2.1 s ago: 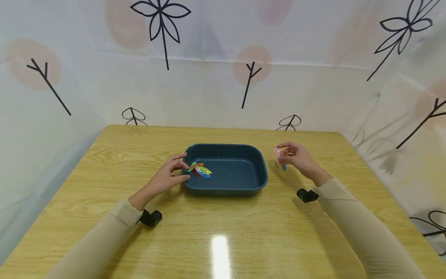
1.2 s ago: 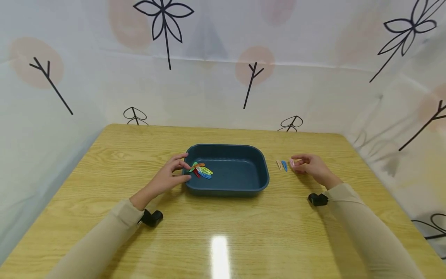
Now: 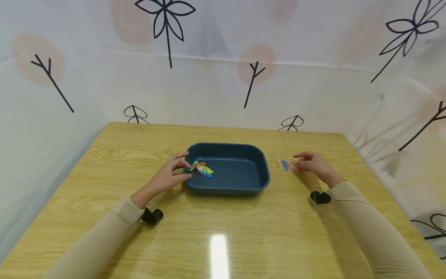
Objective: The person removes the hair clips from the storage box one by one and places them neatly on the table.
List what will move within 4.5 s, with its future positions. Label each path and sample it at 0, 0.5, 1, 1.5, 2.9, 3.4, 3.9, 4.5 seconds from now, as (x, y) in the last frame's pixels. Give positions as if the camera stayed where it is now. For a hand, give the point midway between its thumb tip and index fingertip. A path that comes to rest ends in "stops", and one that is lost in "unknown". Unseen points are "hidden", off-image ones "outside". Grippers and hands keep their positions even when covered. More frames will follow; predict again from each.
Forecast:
right hand: (301, 161) (300, 152) (292, 147) (280, 144) (230, 150) (218, 161) (214, 167) (221, 168)

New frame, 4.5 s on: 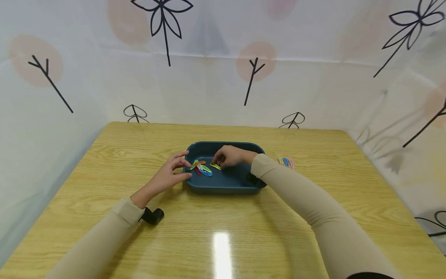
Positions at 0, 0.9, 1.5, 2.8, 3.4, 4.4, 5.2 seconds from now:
yellow hair clip: (216, 166) (212, 158) (221, 144) (265, 151) (277, 155) (298, 161) (297, 164)
right hand: (221, 166) (216, 160) (225, 146) (269, 149) (282, 152) (307, 159) (305, 163)

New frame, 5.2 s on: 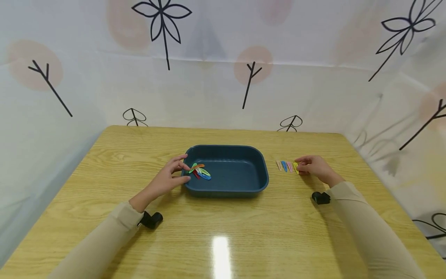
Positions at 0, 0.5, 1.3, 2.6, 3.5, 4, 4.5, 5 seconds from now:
right hand: (304, 165) (302, 164) (299, 156) (270, 145) (237, 147) (227, 151) (214, 163) (208, 168)

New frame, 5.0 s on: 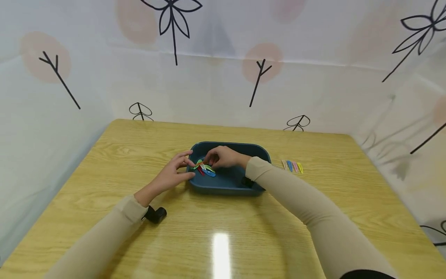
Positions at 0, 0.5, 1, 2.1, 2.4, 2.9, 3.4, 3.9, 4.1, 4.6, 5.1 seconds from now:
light green hair clip: (210, 169) (215, 166) (214, 162) (226, 152) (238, 151) (260, 154) (279, 153) (295, 154) (301, 156) (311, 159) (308, 168)
right hand: (214, 165) (220, 165) (219, 164) (231, 153) (242, 152) (264, 155) (285, 153) (300, 154) (306, 155) (318, 158) (315, 165)

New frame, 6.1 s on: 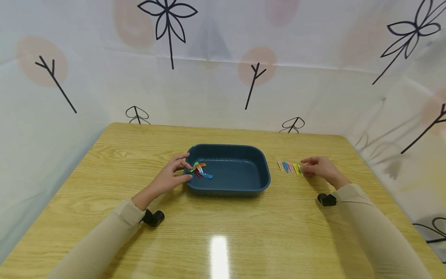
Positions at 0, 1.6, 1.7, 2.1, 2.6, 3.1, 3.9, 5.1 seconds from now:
right hand: (308, 165) (279, 147) (277, 147) (265, 145) (248, 146) (232, 150) (213, 170) (213, 176)

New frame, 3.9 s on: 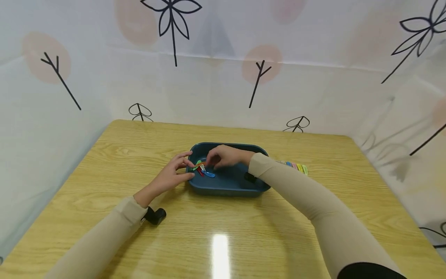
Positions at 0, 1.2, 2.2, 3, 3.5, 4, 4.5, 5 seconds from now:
blue hair clip: (210, 174) (210, 176) hidden hidden (217, 158) (227, 148) (245, 149) (264, 153)
right hand: (215, 169) (216, 175) (214, 173) (218, 167) (223, 157) (233, 147) (252, 148) (270, 151)

